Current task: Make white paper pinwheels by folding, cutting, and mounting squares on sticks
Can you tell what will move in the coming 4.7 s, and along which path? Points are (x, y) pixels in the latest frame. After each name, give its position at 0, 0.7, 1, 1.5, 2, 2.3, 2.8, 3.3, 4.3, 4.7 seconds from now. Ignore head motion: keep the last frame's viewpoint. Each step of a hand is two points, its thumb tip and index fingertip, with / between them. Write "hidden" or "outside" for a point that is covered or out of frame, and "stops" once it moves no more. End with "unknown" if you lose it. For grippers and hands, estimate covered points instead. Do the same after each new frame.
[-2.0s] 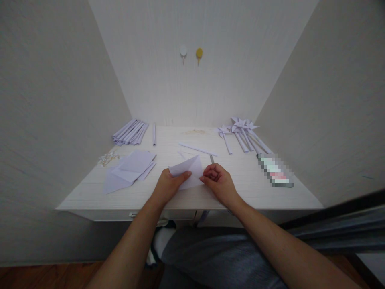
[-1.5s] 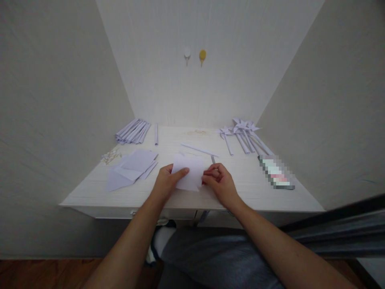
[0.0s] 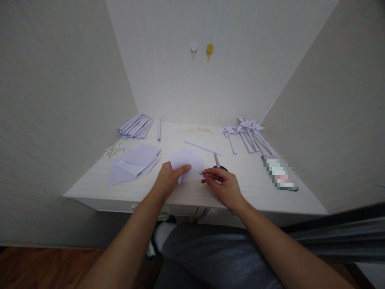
white paper square with diagonal cuts: (188, 165) (190, 165) (190, 166) (191, 165) (192, 167) (192, 168) (193, 168) (192, 168) (198, 172) (196, 167)
left hand: (191, 165)/(190, 161) (194, 166)/(191, 164) (194, 167)/(192, 164) (194, 168)/(192, 164) (195, 169)/(193, 165) (196, 169)/(194, 166) (196, 170)/(194, 167) (196, 169)/(193, 166) (199, 175)/(198, 173) (197, 169)/(193, 169)
right hand: (204, 177)/(202, 174) (203, 175)/(202, 174) (203, 176)/(202, 174) (204, 175)/(203, 175) (204, 175)/(204, 174) (204, 176)/(204, 175) (204, 177)/(206, 172) (206, 175)/(208, 171) (207, 173)/(211, 166) (205, 174)/(214, 165)

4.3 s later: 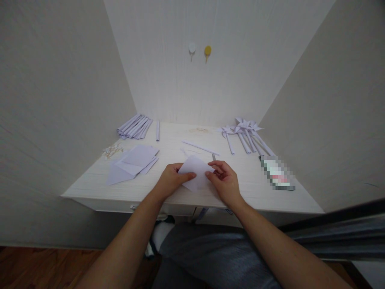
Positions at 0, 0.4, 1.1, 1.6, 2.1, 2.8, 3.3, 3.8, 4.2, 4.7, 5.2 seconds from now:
white paper square with diagonal cuts: (196, 172) (194, 167) (188, 166) (188, 166) (189, 167) (190, 168) (191, 168) (191, 168) (191, 168) (190, 168) (193, 172)
left hand: (197, 175)/(196, 173) (194, 169)/(191, 169) (189, 167)/(188, 166) (191, 167)/(190, 167) (192, 168)/(190, 170) (193, 170)/(191, 171) (193, 170)/(191, 172) (193, 169)/(190, 172) (193, 169)/(191, 171) (192, 169)/(191, 170) (193, 172)/(192, 172)
right hand: (205, 173)/(209, 167) (203, 174)/(211, 165) (203, 177)/(202, 174) (202, 174)/(202, 173) (201, 175)/(203, 175) (202, 174)/(204, 175) (202, 175)/(205, 172) (202, 176)/(206, 172) (201, 176)/(207, 171) (202, 175)/(207, 171) (206, 173)/(214, 169)

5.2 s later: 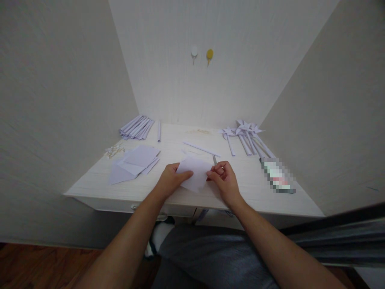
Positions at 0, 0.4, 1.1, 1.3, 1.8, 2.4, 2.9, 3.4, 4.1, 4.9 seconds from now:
white paper square with diagonal cuts: (194, 173) (193, 171) (191, 164) (191, 165) (191, 166) (189, 167) stops
left hand: (194, 173)/(193, 173) (192, 169)/(188, 161) (193, 168)/(191, 171) (193, 168)/(191, 171) (193, 168)/(192, 169) (193, 168)/(192, 166) (193, 169)/(192, 167) (193, 169)/(192, 166) (194, 169)/(192, 167) (194, 170)/(191, 170)
right hand: (207, 173)/(215, 170) (206, 176)/(211, 174) (203, 179)/(204, 175) (202, 177)/(203, 175) (201, 178)/(203, 178) (201, 177)/(205, 177) (201, 177)/(207, 178) (202, 177)/(207, 177) (203, 176)/(209, 175) (204, 175)/(210, 175)

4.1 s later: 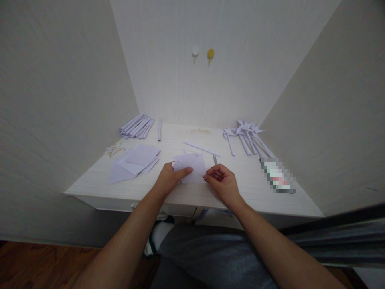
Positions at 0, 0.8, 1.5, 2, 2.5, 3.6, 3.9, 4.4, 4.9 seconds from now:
white paper square with diagonal cuts: (190, 168) (190, 168) (191, 167) (189, 165) (190, 166) (171, 185) (169, 189) (164, 190) (135, 186)
black-handled scissors: (216, 162) (216, 162) (216, 162) (219, 165) (221, 171) (218, 191) (216, 196) (217, 194) (206, 200)
left hand: (194, 169)/(192, 167) (194, 170)/(191, 169) (196, 168)/(191, 168) (195, 166)/(189, 168) (196, 166)/(189, 169) (177, 182)/(174, 165) (176, 188)/(170, 171) (170, 189)/(163, 169) (144, 186)/(141, 158)
right hand: (203, 176)/(209, 175) (204, 175)/(210, 175) (206, 172)/(208, 172) (222, 171)/(226, 174) (221, 178)/(229, 182) (223, 200)/(228, 200) (221, 208)/(227, 205) (219, 206)/(230, 214) (200, 234)/(200, 220)

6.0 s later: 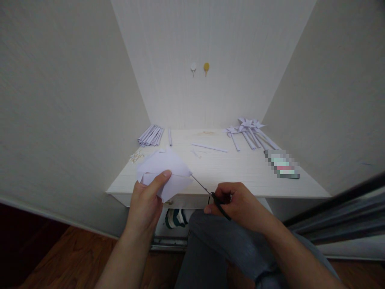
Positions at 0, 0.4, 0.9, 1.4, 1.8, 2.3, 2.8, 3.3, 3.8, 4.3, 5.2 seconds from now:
white paper square with diagonal cuts: (164, 173) (166, 171) (197, 197) (203, 200) (212, 172) (207, 172) (181, 160) (181, 161) (181, 161) (184, 168) (205, 194)
black-handled scissors: (212, 195) (213, 194) (235, 169) (232, 176) (250, 168) (245, 172) (224, 184) (219, 188) (219, 188) (228, 179) (235, 172)
left hand: (171, 169)/(162, 155) (175, 168)/(164, 154) (201, 199)/(200, 187) (207, 201)/(208, 197) (213, 184)/(212, 177) (213, 172)/(210, 171) (186, 156)/(182, 150) (187, 160)/(179, 149) (187, 160)/(181, 150) (191, 169)/(187, 164) (208, 198)/(207, 197)
right hand: (205, 210)/(219, 208) (206, 207)/(222, 208) (218, 187)/(219, 180) (220, 189)/(224, 186) (230, 173)/(235, 174) (224, 176)/(231, 177) (212, 201)/(218, 198) (210, 203)/(222, 206) (209, 202)/(225, 205) (219, 194)/(227, 195) (218, 190)/(225, 184)

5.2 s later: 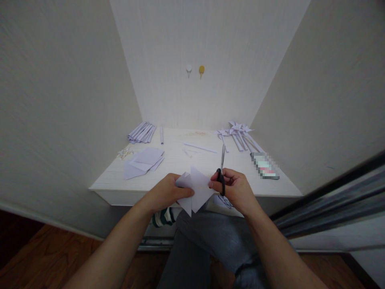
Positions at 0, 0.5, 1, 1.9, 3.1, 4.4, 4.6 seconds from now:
white paper square with diagonal cuts: (194, 190) (193, 176) (188, 170) (193, 154) (191, 143) stops
black-handled scissors: (222, 169) (228, 167) (214, 173) (201, 169) (198, 168) stops
left hand: (196, 194)/(195, 193) (195, 174)/(195, 171) (192, 169)/(190, 164) (196, 154)/(195, 152) (194, 144)/(192, 142) stops
right hand: (206, 186)/(213, 181) (209, 177)/(215, 175) (214, 182)/(220, 184) (204, 168)/(204, 168) (202, 148)/(201, 147) stops

